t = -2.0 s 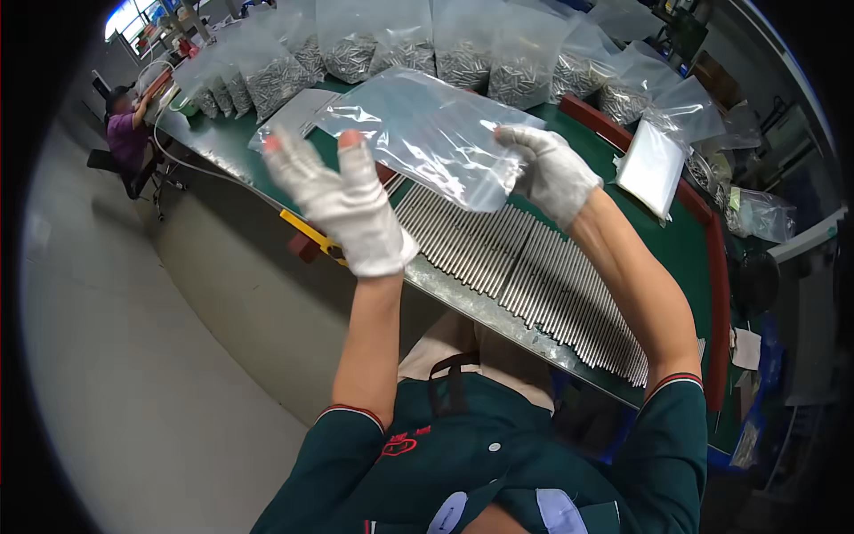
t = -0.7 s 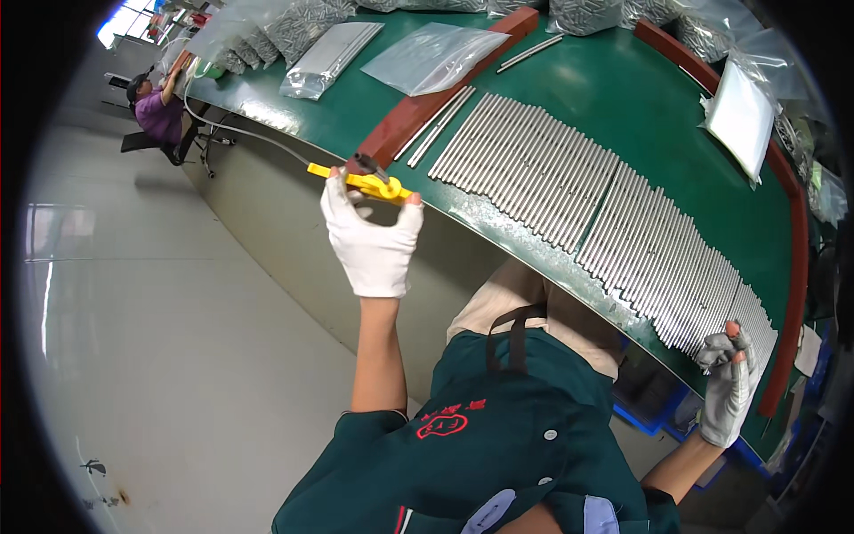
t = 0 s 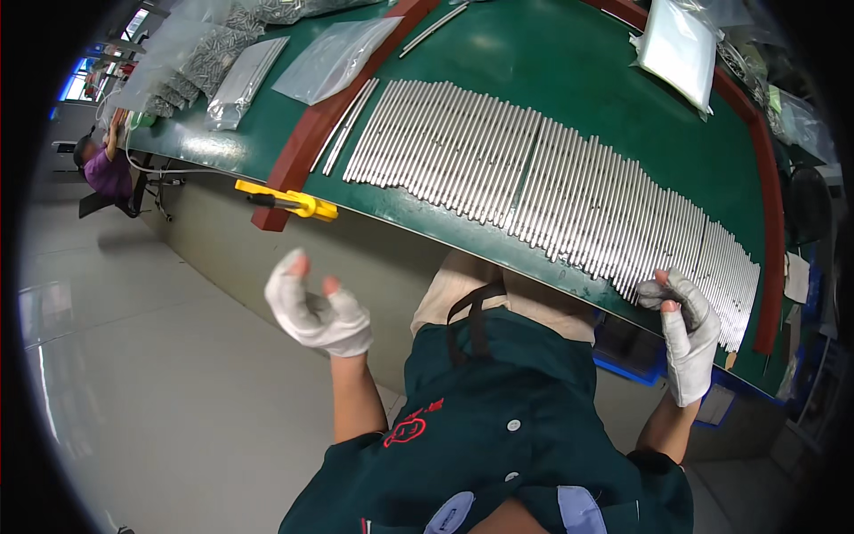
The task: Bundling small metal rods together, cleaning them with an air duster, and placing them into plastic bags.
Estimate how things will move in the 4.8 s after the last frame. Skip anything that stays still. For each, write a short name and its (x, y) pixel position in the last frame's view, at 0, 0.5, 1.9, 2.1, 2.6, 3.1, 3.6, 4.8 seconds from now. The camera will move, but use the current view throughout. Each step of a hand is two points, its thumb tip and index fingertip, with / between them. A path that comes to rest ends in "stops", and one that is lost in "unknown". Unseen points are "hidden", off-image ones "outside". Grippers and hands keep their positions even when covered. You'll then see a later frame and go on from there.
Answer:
bundle of thin metal rods: (440, 147) (440, 147) (445, 152) (433, 156) (435, 154) (436, 160) (427, 159) (443, 149)
left hand: (330, 270)/(293, 254) (430, 184)/(409, 146) (455, 155)/(404, 107) (419, 132)/(376, 102) (380, 124)/(359, 106) (375, 124)/(360, 109) (376, 116)/(355, 106) (394, 104)/(365, 102)
right hand: (661, 300)/(660, 275) (623, 294)/(626, 256) (509, 301)/(492, 185) (512, 294)/(499, 192) (543, 185)/(541, 177) (556, 177)/(559, 171) (546, 164)/(555, 155) (527, 178)/(529, 165)

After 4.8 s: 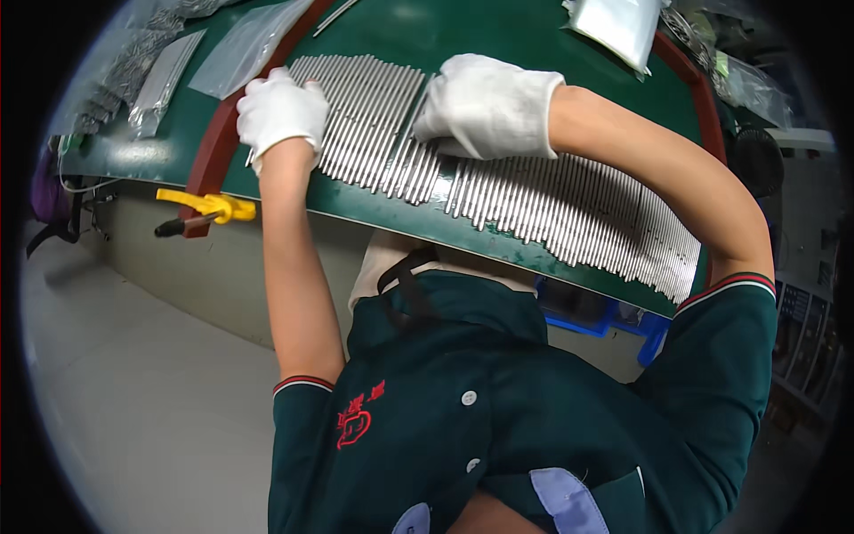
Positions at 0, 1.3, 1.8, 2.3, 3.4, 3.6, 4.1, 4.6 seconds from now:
bundle of thin metal rods: (358, 120) (357, 116) (342, 102) (354, 73) (363, 63) (361, 65) (361, 60) outside
left hand: (304, 81)/(276, 82) (324, 71)/(287, 76) (337, 82)/(323, 74) (362, 110)/(323, 80) (351, 102)/(336, 85) (343, 94)/(332, 83) (349, 89)/(337, 78) (400, 33)/(389, 4)
right hand: (443, 141)/(445, 128) (424, 122)/(428, 109) (382, 104)/(391, 99) (398, 75)/(379, 60) (419, 46)/(407, 40) (441, 37)/(432, 30) (432, 43)/(433, 58) (320, 39)/(318, 10)

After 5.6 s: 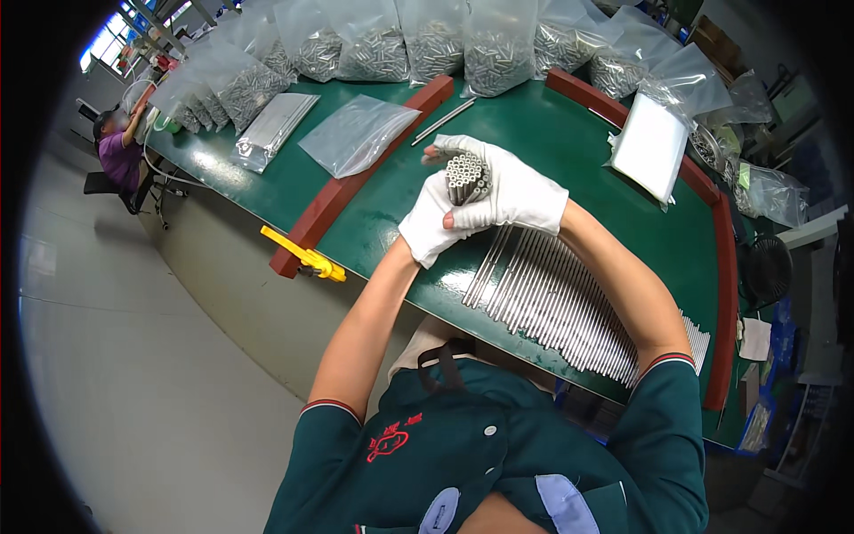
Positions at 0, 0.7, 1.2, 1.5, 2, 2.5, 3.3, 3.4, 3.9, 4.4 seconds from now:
bundle of thin metal rods: (466, 179) (474, 162) (476, 162) (461, 168) (467, 172) (464, 169) (468, 174) (467, 173) (465, 167) (464, 157)
left hand: (485, 216)/(483, 181) (500, 198)/(488, 161) (497, 199)/(490, 170) (484, 197)/(466, 157) (489, 213)/(480, 174) (487, 207)/(479, 172) (489, 209)/(484, 174) (487, 207)/(482, 174) (491, 205)/(478, 167) (492, 198)/(477, 164)
right hand: (442, 226)/(432, 159) (451, 195)/(436, 167) (448, 197)/(433, 162) (431, 196)/(431, 176) (438, 202)/(439, 183) (439, 206)/(426, 161) (440, 209)/(428, 175) (439, 208)/(428, 174) (437, 197)/(427, 171) (438, 165)/(435, 153)

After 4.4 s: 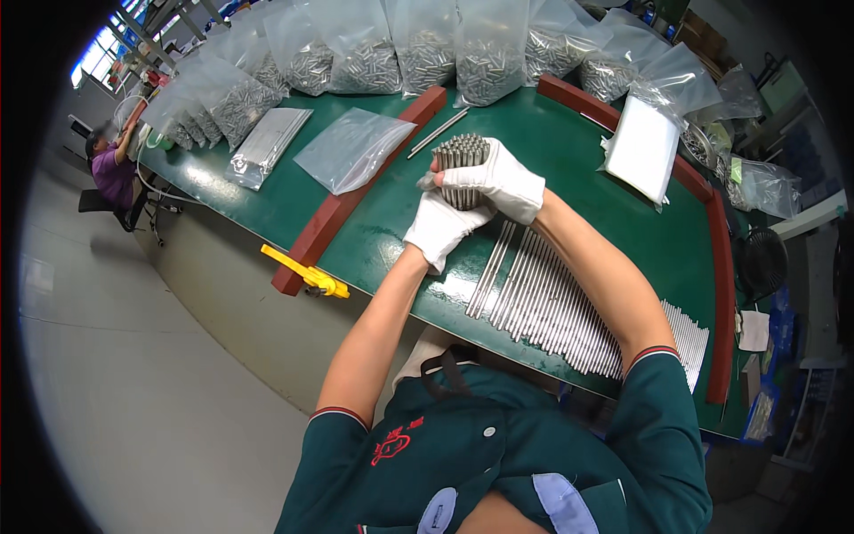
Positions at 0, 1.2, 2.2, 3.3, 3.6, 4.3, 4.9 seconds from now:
bundle of thin metal rods: (460, 170) (467, 176) (467, 178) (461, 185) (459, 183) (480, 196) (450, 260)
left hand: (489, 208)/(473, 176) (487, 216)/(480, 194) (480, 208)/(476, 190) (484, 228)/(476, 201) (478, 233)/(453, 183) (497, 223)/(486, 201) (472, 295)/(470, 279)
right hand: (436, 180)/(432, 167) (459, 190)/(431, 165) (457, 167)/(435, 150) (437, 203)/(427, 177) (436, 193)/(428, 170) (458, 164)/(461, 158) (427, 224)/(426, 220)

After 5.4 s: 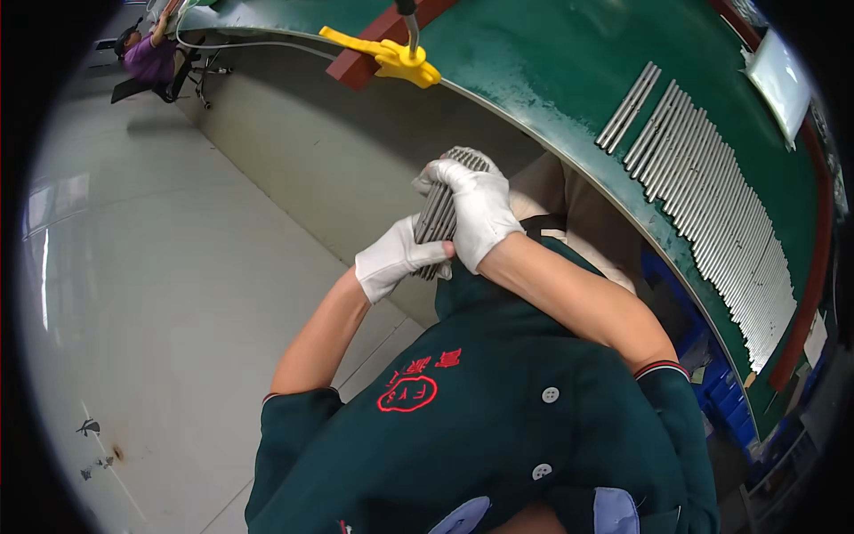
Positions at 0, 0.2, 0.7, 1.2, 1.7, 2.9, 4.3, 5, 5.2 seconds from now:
yellow air duster gun: (396, 60) (396, 60) (396, 60) (396, 60) (396, 60) (396, 60) (396, 60) (384, 77) (369, 77)
bundle of thin metal rods: (442, 211) (448, 192) (450, 231) (451, 218) (447, 224) (446, 226) (406, 239) stops
left hand: (443, 244)/(452, 238) (401, 197)/(450, 204) (435, 208)/(445, 210) (440, 210)/(453, 205) (432, 214)/(444, 210) (433, 219)/(445, 213) (398, 222)/(405, 227) stops
right hand: (431, 165)/(434, 165) (419, 179)/(430, 163) (419, 240)/(419, 223) (417, 232)/(422, 215) (416, 240)/(419, 223) (416, 242)/(415, 218) (411, 167)/(444, 112) (385, 96)/(408, 74) (377, 97)/(399, 75)

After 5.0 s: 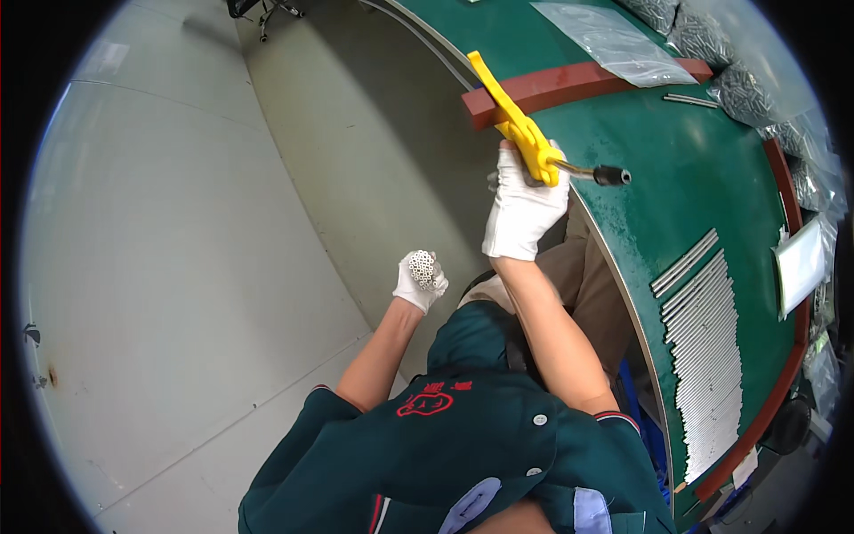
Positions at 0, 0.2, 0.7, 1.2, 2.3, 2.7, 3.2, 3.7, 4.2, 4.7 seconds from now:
yellow air duster gun: (528, 138) (524, 134) (540, 190) (450, 256) (473, 253) (472, 256) (471, 257) (468, 264) (469, 271) (469, 271)
bundle of thin metal rods: (422, 268) (422, 264) (402, 258) (377, 279) (374, 284) (373, 281) (375, 279) (371, 277) (371, 272) (370, 267)
left hand: (416, 250)/(426, 259) (413, 246)/(424, 254) (385, 248)/(395, 254) (354, 269)/(366, 267) (347, 270)/(352, 271) (346, 267)/(352, 269) (346, 264)/(352, 266) (344, 267)/(351, 268) (344, 262)/(352, 262) (345, 260)/(352, 260)
right hand: (499, 143)/(526, 133) (494, 142)/(524, 133) (513, 186)/(514, 135) (453, 280)/(462, 240) (472, 270)/(503, 251) (470, 271)/(502, 255) (469, 273)/(500, 255) (468, 280)/(498, 261) (468, 289)/(500, 269) (468, 289)/(498, 270)

